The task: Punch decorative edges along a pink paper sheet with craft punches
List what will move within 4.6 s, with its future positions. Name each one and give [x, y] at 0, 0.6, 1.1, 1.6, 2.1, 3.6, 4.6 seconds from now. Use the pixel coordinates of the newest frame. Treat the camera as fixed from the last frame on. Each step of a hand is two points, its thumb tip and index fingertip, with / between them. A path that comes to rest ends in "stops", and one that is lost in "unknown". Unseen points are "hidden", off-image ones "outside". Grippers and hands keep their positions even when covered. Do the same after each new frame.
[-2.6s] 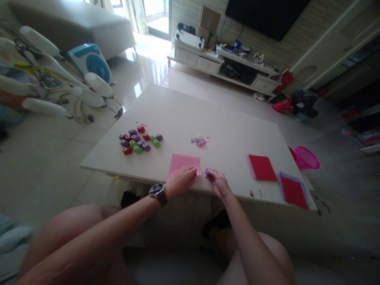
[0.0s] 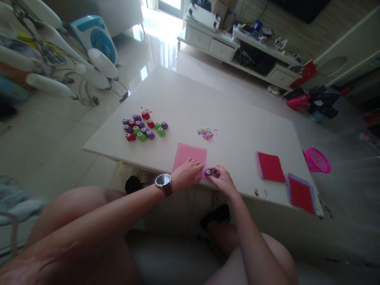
purple craft punch: [208, 173] [207, 176] [205, 175] [204, 174] [204, 175] [219, 175] [217, 175]
left hand: [200, 178]/[202, 174] [197, 172]/[197, 170] [196, 170]/[197, 170] [198, 170]/[197, 170] [206, 174]/[197, 169] [196, 168]/[196, 169] [195, 167]/[194, 168]
right hand: [207, 175]/[206, 171] [206, 178]/[205, 175] [205, 176]/[205, 173] [204, 174]/[205, 173] [203, 174]/[208, 175] [216, 179]/[211, 175] [213, 177]/[206, 174]

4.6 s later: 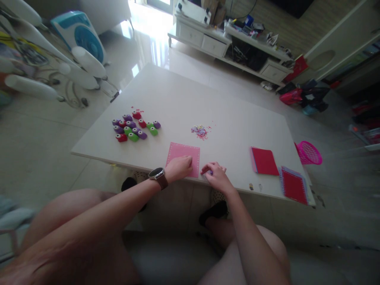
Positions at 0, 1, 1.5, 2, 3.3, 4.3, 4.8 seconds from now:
purple craft punch: [211, 172] [217, 167] [230, 165] hidden [246, 165] stops
green craft punch: [154, 131] [154, 131] [154, 131] [154, 131] [196, 158] [209, 167] [206, 169]
left hand: [190, 165]/[190, 166] [191, 165]/[192, 166] [188, 159]/[190, 158] [188, 161]/[189, 161] [198, 160]/[195, 152] [193, 176]/[196, 177] [194, 174]/[196, 177]
right hand: [208, 174]/[201, 171] [218, 170]/[215, 169] [229, 167]/[228, 165] [231, 167]/[238, 162] [205, 169]/[204, 159] [208, 170]/[207, 165] [206, 172]/[206, 168]

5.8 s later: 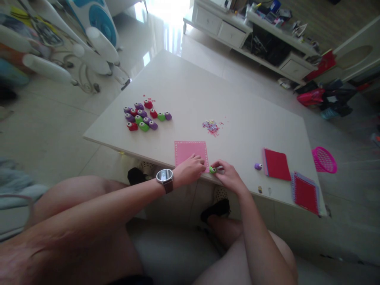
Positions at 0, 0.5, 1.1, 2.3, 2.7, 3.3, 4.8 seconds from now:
left hand: [202, 172]/[202, 175] [202, 172]/[202, 174] [202, 173]/[203, 174] [202, 165]/[200, 168] [210, 167]/[199, 166] [209, 164]/[199, 165] [193, 168]/[194, 166]

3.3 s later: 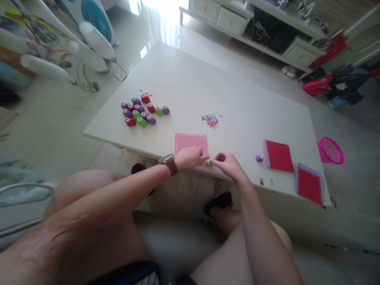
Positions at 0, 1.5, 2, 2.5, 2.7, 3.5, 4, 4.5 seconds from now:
green craft punch: [209, 162] [218, 163] [220, 160] [227, 159] [229, 159] [237, 159] hidden hidden
left hand: [209, 157]/[199, 159] [193, 162]/[195, 160] [193, 163]/[194, 160] [194, 162]/[194, 161] [193, 162]/[194, 161] [188, 141]/[191, 136] [139, 124]/[143, 120] unknown
right hand: [209, 161]/[215, 162] [214, 164]/[210, 165] [216, 160]/[212, 154] [215, 153]/[212, 147] [217, 149]/[216, 140] [238, 161]/[234, 158] [243, 155]/[246, 150] [245, 157]/[244, 153]

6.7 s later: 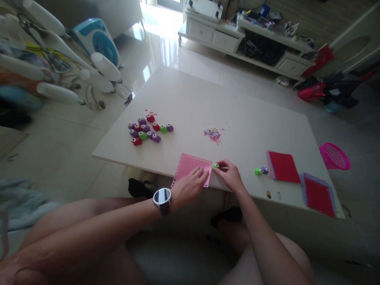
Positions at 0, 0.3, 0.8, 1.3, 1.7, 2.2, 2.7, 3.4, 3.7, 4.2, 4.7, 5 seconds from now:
pink paper sheet: [192, 170] [193, 170] [193, 171] [193, 171] [193, 171] [196, 174] [196, 176] stops
left hand: [199, 185]/[212, 172] [200, 186]/[213, 172] [201, 185]/[213, 173] [201, 185]/[214, 172] [203, 185]/[212, 174] [206, 181]/[206, 174] [204, 177]/[209, 169] [203, 178]/[210, 169] unknown

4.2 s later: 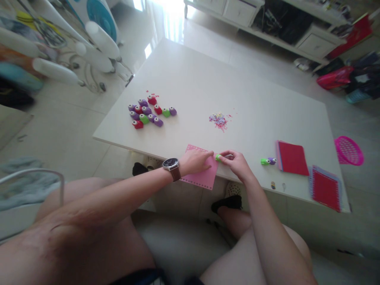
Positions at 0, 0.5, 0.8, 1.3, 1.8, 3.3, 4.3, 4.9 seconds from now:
pink paper sheet: [199, 165] [199, 166] [198, 165] [199, 165] [198, 165] [195, 167] [204, 161] [206, 157]
green craft punch: [218, 158] [218, 157] [218, 156] [220, 157] [219, 157] [232, 155] hidden hidden
left hand: [208, 164]/[210, 158] [207, 164]/[212, 157] [212, 159]/[212, 155] [222, 155]/[211, 155] [220, 154]/[210, 154] [205, 171]/[208, 165] [211, 171]/[214, 162] [198, 147]/[199, 140]
right hand: [216, 157]/[219, 157] [218, 156]/[220, 156] [217, 156]/[220, 156] [216, 156]/[221, 156] [218, 157]/[219, 156] [229, 156]/[226, 145] [251, 163]/[251, 167] [252, 162]/[255, 162]

